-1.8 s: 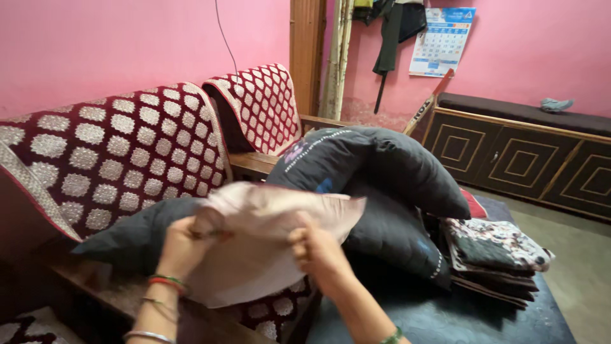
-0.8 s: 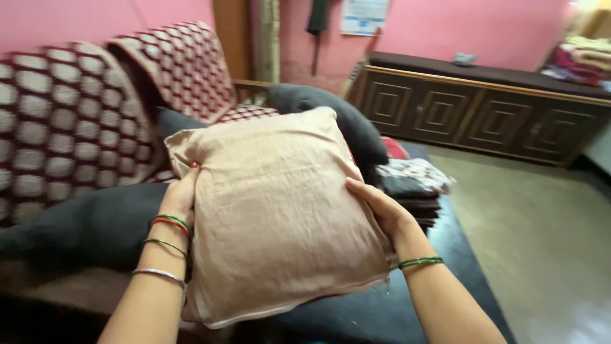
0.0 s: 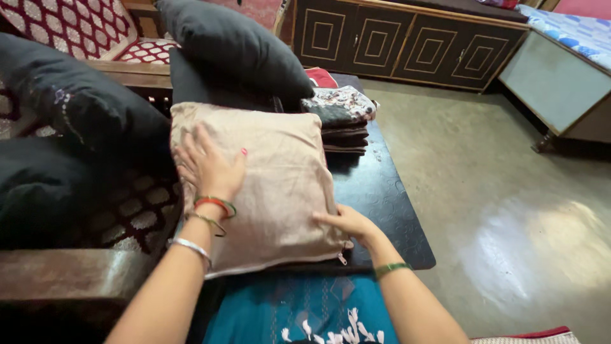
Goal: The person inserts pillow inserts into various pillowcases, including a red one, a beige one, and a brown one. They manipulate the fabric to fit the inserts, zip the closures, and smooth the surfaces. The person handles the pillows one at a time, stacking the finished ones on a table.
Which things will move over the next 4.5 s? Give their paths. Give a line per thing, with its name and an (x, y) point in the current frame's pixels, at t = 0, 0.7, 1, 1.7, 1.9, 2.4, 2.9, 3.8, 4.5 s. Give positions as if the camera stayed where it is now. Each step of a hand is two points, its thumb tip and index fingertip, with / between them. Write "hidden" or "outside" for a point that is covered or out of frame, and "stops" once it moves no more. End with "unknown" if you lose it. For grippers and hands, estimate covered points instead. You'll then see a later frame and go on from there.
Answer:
beige zippered cushion cover: (260, 186) (249, 177) (235, 142) (225, 134) (220, 134) (232, 120) (245, 111) (256, 132) (248, 135)
left hand: (244, 152)/(195, 125) (337, 231)/(315, 216) (289, 180)/(277, 160) (303, 130)/(301, 122) (302, 125)/(302, 117) (292, 139)/(288, 133) (270, 144)/(263, 139) (245, 117)/(237, 112) (234, 108)/(226, 103)
right hand: (316, 219)/(317, 219) (324, 185)/(312, 191) (301, 128)/(287, 135) (304, 110)/(299, 131) (305, 104)/(301, 122) (321, 78)/(317, 100) (350, 63)/(346, 80) (289, 105)/(290, 102) (248, 110)/(246, 102)

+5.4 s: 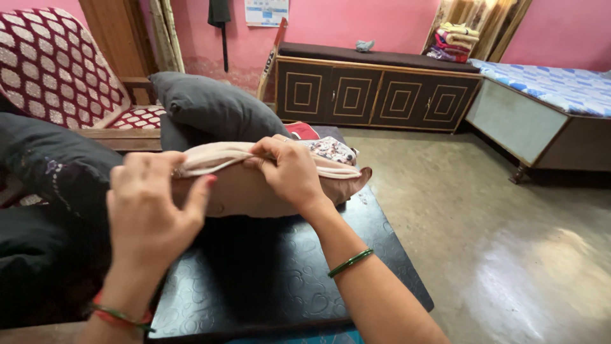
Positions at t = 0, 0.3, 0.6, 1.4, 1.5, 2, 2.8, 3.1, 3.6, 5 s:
beige zippered cushion cover: (239, 189) (221, 230) (220, 199) (244, 182) (244, 175) (262, 213) (258, 212) (255, 206) (255, 220) (243, 255)
light blue printed pillow insert: hidden (269, 239) (269, 242) hidden hidden hidden (259, 151) (250, 145) (249, 156) (230, 183)
left hand: (203, 179)/(181, 162) (237, 193)/(206, 177) (213, 220)/(181, 206) (191, 182)/(191, 188) (193, 176)/(192, 181) (196, 124)/(207, 134) (202, 114)/(195, 125) (207, 121)/(198, 130) (214, 136)/(207, 139) (248, 191)/(233, 172)
right hand: (248, 160)/(252, 153) (245, 153)/(246, 151) (242, 157)/(243, 155) (236, 225)/(235, 196) (237, 232)/(238, 204) (293, 156)/(281, 150) (265, 163)/(260, 137) (255, 150)/(254, 135) (259, 174)/(252, 137) (231, 194)/(222, 167)

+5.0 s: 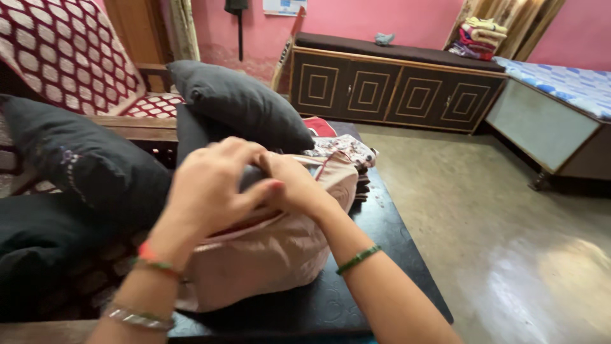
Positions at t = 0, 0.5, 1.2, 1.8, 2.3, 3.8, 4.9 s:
beige zippered cushion cover: (263, 256) (263, 251) (298, 240) (282, 258) (260, 271) (248, 262) (204, 271)
light blue printed pillow insert: (251, 179) (271, 181) (219, 197) (226, 207) (225, 201) (223, 217) (211, 177)
left hand: (271, 190)/(256, 168) (263, 200)/(226, 179) (301, 178)/(296, 161) (311, 201)/(298, 180) (295, 192)/(274, 170) (284, 203)/(270, 179) (213, 199)/(163, 141)
right hand: (252, 191)/(243, 161) (348, 174)/(346, 154) (330, 165)/(321, 157) (331, 167)/(325, 168) (314, 203)/(320, 197) (297, 205)/(302, 194) (216, 250)/(230, 241)

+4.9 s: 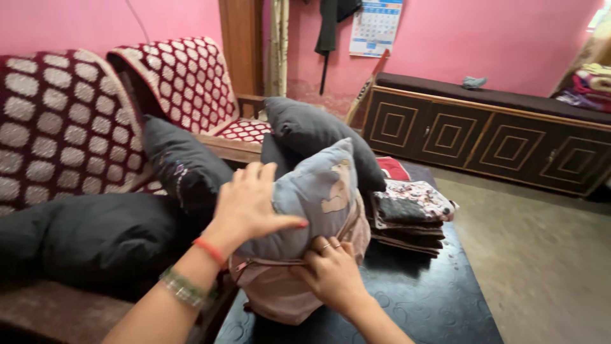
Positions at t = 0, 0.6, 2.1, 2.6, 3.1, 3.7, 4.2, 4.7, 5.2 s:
beige zippered cushion cover: (282, 289) (332, 277) (329, 300) (355, 289) (392, 264) (413, 276) (395, 279) (377, 295) (369, 313)
light blue printed pillow insert: (301, 205) (321, 209) (311, 222) (305, 216) (313, 260) (332, 282) (316, 258) (323, 254) (299, 251)
left hand: (300, 225)/(269, 170) (314, 196)/(286, 189) (281, 233)/(278, 218) (274, 220)/(268, 159) (335, 234)/(319, 187) (388, 240)/(382, 210) (384, 254)/(378, 252) (345, 261)/(326, 245) (287, 215)/(259, 215)
right hand: (294, 271)/(306, 265) (259, 280)/(270, 258) (369, 216)/(376, 204) (386, 224)/(386, 216) (348, 211)/(355, 181) (383, 189)/(385, 187) (410, 189)/(416, 188) (407, 219)/(406, 219) (402, 281)/(402, 276)

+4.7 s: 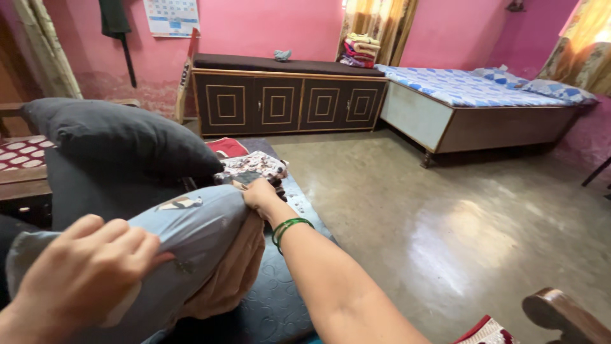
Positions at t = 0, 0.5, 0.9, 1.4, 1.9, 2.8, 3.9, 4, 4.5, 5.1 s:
beige zippered cushion cover: (234, 272) (240, 291) (211, 274) (126, 274) (126, 274) (215, 278) (193, 217) (184, 217) (199, 209) (234, 274)
light blue printed pillow insert: (158, 263) (116, 274) (22, 250) outside outside outside stops
left hand: (163, 260)/(134, 255) (71, 244)/(24, 262) outside outside outside (175, 329)/(174, 317) (62, 171)/(64, 170) (50, 158)/(56, 157) (77, 148)/(88, 154) (104, 332)/(113, 336)
right hand: (243, 192)/(243, 193) (261, 248)/(261, 243) (225, 224)/(240, 218) outside outside (252, 225)/(247, 230) (298, 157)/(293, 157) (299, 143)/(294, 142) (306, 134)/(304, 134) (358, 239)/(354, 240)

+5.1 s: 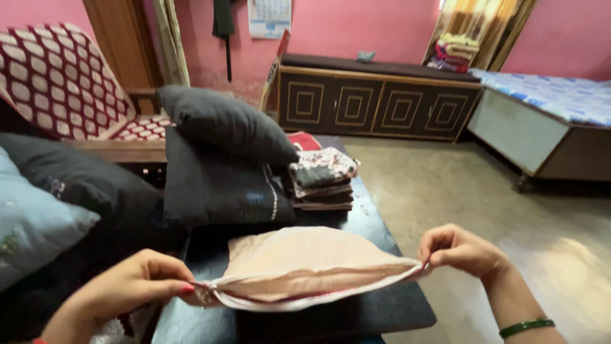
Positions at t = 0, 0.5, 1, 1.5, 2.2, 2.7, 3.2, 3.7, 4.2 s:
beige zippered cushion cover: (307, 268) (294, 266) (306, 251) (326, 253) (320, 238) (281, 228) (296, 235) (308, 242) (306, 243)
left hand: (189, 290)/(194, 295) (229, 234)/(229, 241) (298, 254)/(289, 236) (322, 252)/(308, 230) (315, 232)/(309, 227) (270, 233)/(269, 232) (284, 230)/(295, 220) (298, 234)/(278, 219) (279, 256)/(275, 246)
right hand: (430, 260)/(425, 261) (369, 233)/(368, 236) (323, 257)/(326, 240) (373, 261)/(386, 249) (357, 229)/(363, 223) (287, 234)/(297, 222) (312, 237)/(323, 226) (331, 252)/(345, 232) (328, 266)/(330, 248)

